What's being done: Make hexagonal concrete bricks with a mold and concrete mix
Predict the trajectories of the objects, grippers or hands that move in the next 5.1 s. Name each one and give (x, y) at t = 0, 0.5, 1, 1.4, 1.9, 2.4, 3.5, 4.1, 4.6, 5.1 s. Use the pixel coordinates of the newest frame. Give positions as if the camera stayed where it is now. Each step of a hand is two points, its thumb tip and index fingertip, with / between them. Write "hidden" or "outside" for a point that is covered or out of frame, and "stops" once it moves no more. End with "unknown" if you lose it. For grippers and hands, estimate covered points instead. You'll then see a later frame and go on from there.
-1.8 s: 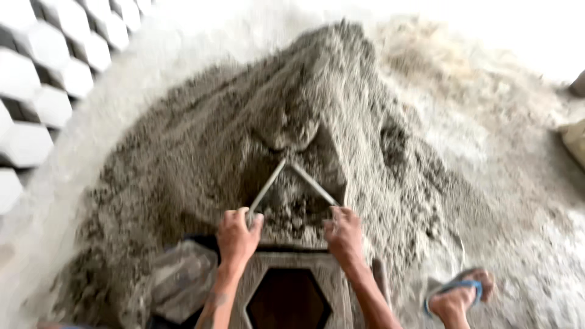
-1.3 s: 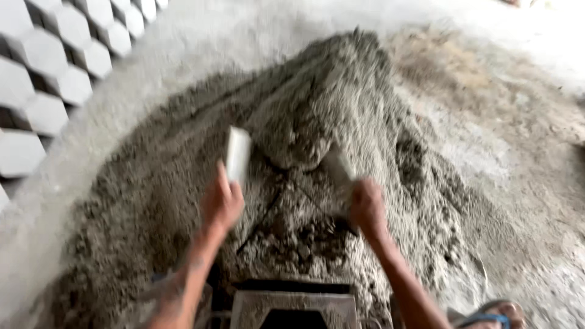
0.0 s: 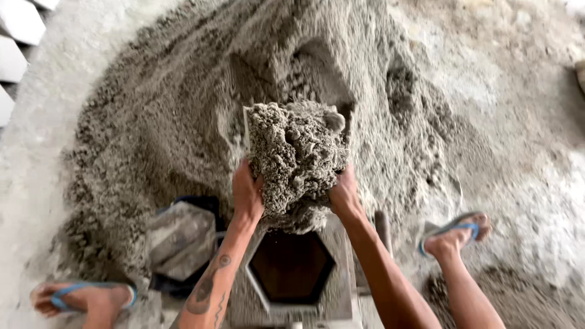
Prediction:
flat metal scraper plate: (247, 137) (267, 179) (240, 243) (237, 243) (276, 224) (249, 248) (281, 246) (262, 152) (277, 141) (264, 158)
flat metal scraper plate: (350, 142) (333, 175) (279, 168) (272, 180) (323, 216) (296, 240) (313, 231) (328, 164) (306, 142) (323, 141)
left hand: (257, 157)/(248, 151) (267, 206)/(264, 200) (246, 262)/(242, 258) (244, 261)/(241, 261) (276, 237)/(268, 225) (257, 265)/(245, 250) (278, 268)/(272, 251) (251, 172)/(252, 162) (269, 167)/(261, 153) outside
right hand: (348, 168)/(340, 171) (343, 217)/(339, 203) (298, 166)/(294, 164) (305, 185)/(297, 189) (342, 247)/(336, 242) (335, 253)/(319, 244) (343, 243)/(342, 250) (350, 172)/(349, 181) (321, 162)/(318, 151) outside

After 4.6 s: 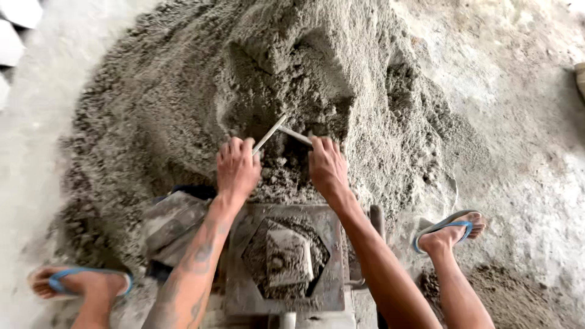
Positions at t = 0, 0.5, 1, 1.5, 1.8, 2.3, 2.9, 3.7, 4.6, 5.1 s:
flat metal scraper plate: (298, 137) (314, 136) stops
hexagonal tamper plate with brown handle: hidden outside outside outside (226, 320) (299, 238) (295, 236) (308, 259) (290, 278) (281, 275)
thick metal rod: (378, 238) (378, 238) (378, 238) (378, 238) (378, 238) (378, 238) (378, 238) (386, 242) (288, 282) (302, 261)
left hand: (260, 161)/(252, 146) outside outside outside (230, 279)/(238, 261) (285, 255)/(296, 239) (288, 258)/(291, 248) (301, 280)/(301, 217) (282, 288)/(283, 221) (270, 293)/(272, 219)
right hand: (312, 157)/(309, 146) outside outside outside (259, 287)/(247, 257) (311, 259)/(304, 237) (302, 257)/(300, 242) (369, 277)/(393, 281) outside (312, 301)/(302, 327)

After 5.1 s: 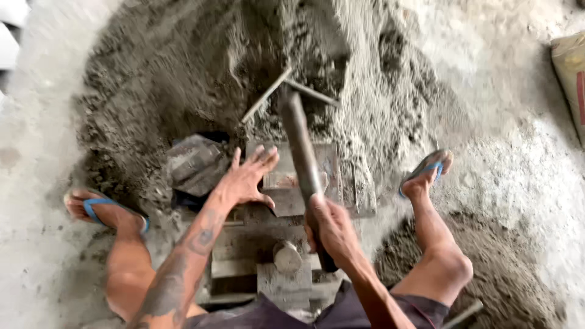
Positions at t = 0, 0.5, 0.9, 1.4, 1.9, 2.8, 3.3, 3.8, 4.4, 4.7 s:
hexagonal tamper plate with brown handle: (291, 180) (289, 180) (291, 184) (290, 181) (294, 184) (291, 181) outside outside hidden hidden
thick metal rod: (306, 174) (311, 189) (316, 198) (312, 198) (348, 210) (340, 191) stops
left hand: (278, 210)/(278, 155) (275, 210)/(279, 159) (274, 208)/(281, 161) (273, 206)/(281, 163) (273, 206)/(280, 164) (286, 188)/(282, 173) outside outside (434, 270)/(443, 258) (466, 325)/(465, 322)
right hand: (315, 196)/(307, 218) (315, 202)/(309, 232) (317, 215)/(313, 242) (315, 218)/(313, 246) (353, 208)/(342, 236) (302, 189)/(298, 172) outside outside (423, 276)/(424, 264) outside

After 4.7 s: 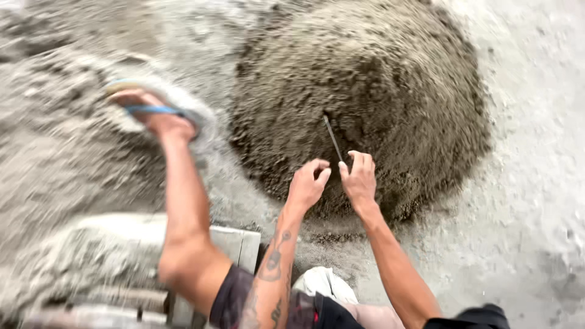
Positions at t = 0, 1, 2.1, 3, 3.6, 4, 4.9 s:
rectangular metal leveling plate: (334, 140) (342, 208) (227, 160) outside outside outside outside
left hand: (329, 173)/(330, 167) (306, 190)/(305, 191) (77, 239)/(135, 196) outside outside outside outside
right hand: (341, 164)/(345, 154) (341, 214)/(342, 213) (241, 176)/(245, 166) outside outside outside outside

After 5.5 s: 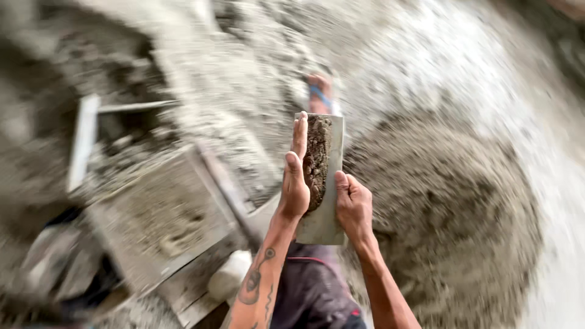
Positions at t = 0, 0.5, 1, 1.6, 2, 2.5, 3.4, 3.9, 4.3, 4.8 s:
rectangular metal leveling plate: (324, 178) (442, 231) (434, 219) stops
hexagonal metal lid with dark handle: (59, 260) (59, 260) (59, 260) (60, 253) (33, 275) (114, 230) (151, 217) (145, 227) stops
thick metal rod: (229, 196) (229, 196) (229, 196) (229, 196) (229, 196) (229, 196) (229, 196) (224, 198) (201, 226) (174, 233)
left hand: (291, 153)/(306, 120) (437, 181)/(442, 173) (302, 170)/(311, 162) (85, 245)/(55, 250) (56, 257)/(22, 263) (152, 228)/(130, 212) (185, 218)/(164, 206) (127, 222)/(102, 225) (124, 240)/(88, 256) (126, 234)/(87, 250)
right hand: (339, 175)/(334, 193) (449, 226)/(446, 238) (388, 182)/(383, 189) (106, 255)/(115, 255) (102, 252)/(111, 251) (150, 221)/(130, 194) (187, 211)/(182, 192) (227, 203)/(245, 200) (206, 255)/(211, 268) (164, 235)/(185, 258)

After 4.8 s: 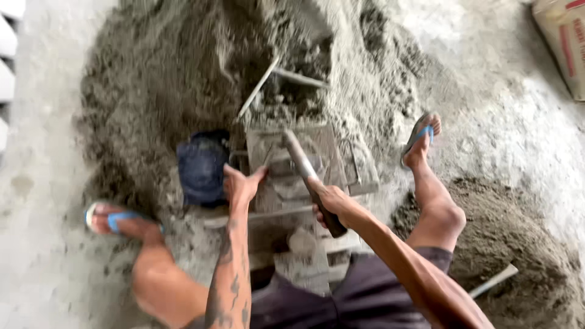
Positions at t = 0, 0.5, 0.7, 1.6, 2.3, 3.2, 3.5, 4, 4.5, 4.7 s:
thick metal rod: (313, 183) (316, 198) (324, 220) (320, 192) (310, 194) (301, 200) (307, 195) (371, 201) (369, 178) (369, 174)
left hand: (263, 170)/(221, 168) (265, 179)/(218, 159) (268, 183)/(217, 163) (262, 174)/(215, 164) (261, 176)/(216, 170) (259, 178)/(215, 167) (260, 175)/(215, 167) (258, 178)/(217, 169) (259, 179)/(222, 172) (245, 169)/(228, 178)
right hand: (310, 181)/(310, 206) (319, 203)/(319, 229) (325, 240)/(328, 264) (321, 197)/(317, 226) (312, 200)/(310, 227) (305, 202)/(306, 232) (310, 197)/(309, 228) (375, 198)/(365, 224) (365, 191)/(371, 204) (367, 187)/(376, 192)

